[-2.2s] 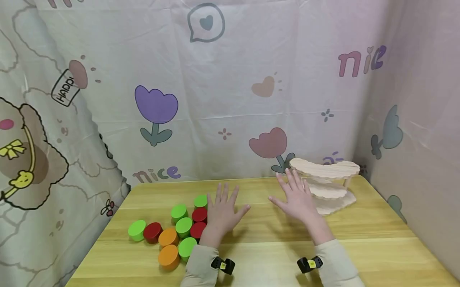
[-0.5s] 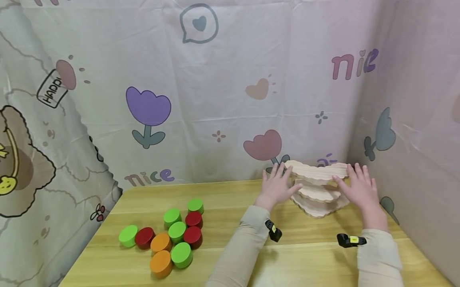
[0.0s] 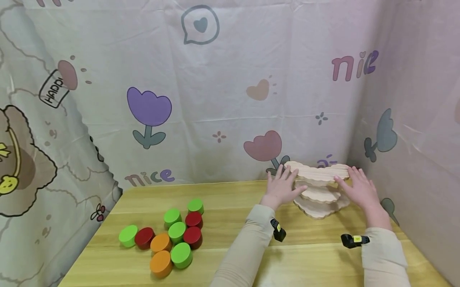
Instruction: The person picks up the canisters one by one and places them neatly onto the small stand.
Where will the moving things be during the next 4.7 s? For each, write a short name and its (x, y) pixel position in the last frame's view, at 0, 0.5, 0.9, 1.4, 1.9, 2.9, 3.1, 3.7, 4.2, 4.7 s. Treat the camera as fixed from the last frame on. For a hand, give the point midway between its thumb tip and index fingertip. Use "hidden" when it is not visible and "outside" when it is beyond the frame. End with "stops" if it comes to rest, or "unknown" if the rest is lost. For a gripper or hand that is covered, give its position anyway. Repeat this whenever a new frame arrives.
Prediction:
tiered wooden stand: (318, 189) (315, 192) (308, 195) (298, 199) (286, 201) (257, 205) (254, 206) stops
left hand: (300, 178) (296, 182) (289, 186) (278, 191) (265, 194) (234, 201) (232, 202) (212, 220) (172, 245) (155, 263)

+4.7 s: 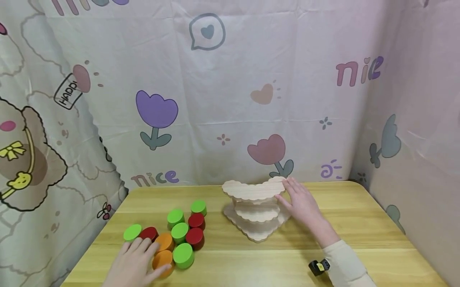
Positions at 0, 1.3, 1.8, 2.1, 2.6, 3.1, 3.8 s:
orange canister: (164, 263) (161, 261) (164, 244) (172, 234) (193, 220) (212, 206) (242, 191)
left hand: (159, 260) (155, 264) (157, 248) (165, 237) (186, 222) (206, 209) (235, 195)

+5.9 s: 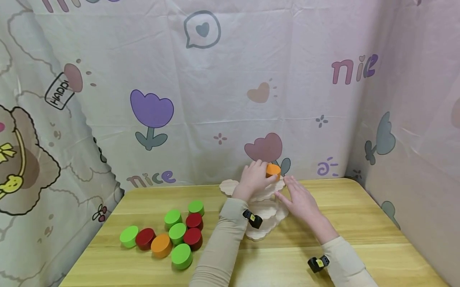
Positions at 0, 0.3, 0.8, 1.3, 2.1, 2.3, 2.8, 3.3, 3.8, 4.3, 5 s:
green canister: (182, 257) (182, 257) (182, 257) (182, 257) (182, 257) (182, 257) (182, 257) (182, 257) (182, 257) (185, 256) (192, 256)
left hand: (268, 171) (269, 170) (268, 169) (259, 171) (231, 199) (224, 207) (207, 226) (187, 247) (181, 257) (182, 258) (191, 259)

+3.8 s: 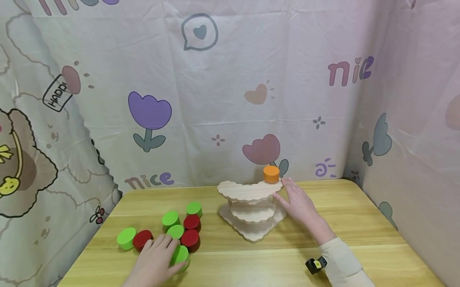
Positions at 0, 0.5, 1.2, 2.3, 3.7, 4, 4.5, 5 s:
green canister: (180, 257) (181, 257) (188, 257) (213, 228) (240, 184) (246, 181) (253, 180) (257, 179)
left hand: (178, 259) (179, 260) (188, 261) (211, 230) (238, 185) (244, 181) (252, 180) (256, 178)

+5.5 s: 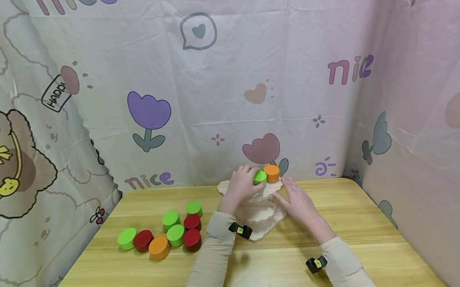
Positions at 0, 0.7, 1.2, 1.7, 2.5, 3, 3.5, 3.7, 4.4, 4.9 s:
red canister: (192, 240) (192, 240) (192, 240) (192, 240) (192, 240) (194, 240) (194, 240) (194, 240) (201, 236) (208, 224)
left hand: (258, 177) (252, 181) (239, 192) (222, 207) (195, 230) (191, 238) (191, 239) (192, 240) (199, 236) (206, 225)

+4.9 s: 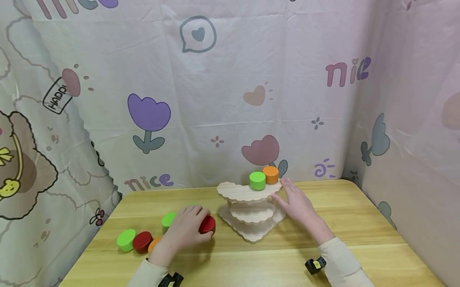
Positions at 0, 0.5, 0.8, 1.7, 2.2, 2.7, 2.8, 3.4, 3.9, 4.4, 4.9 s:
red canister: (207, 225) (215, 212) (219, 206) (235, 185) (240, 183) stops
left hand: (205, 226) (213, 213) (217, 205) (233, 184) (237, 183) (240, 182) (240, 183) (236, 185) (224, 196) (209, 210) (197, 219)

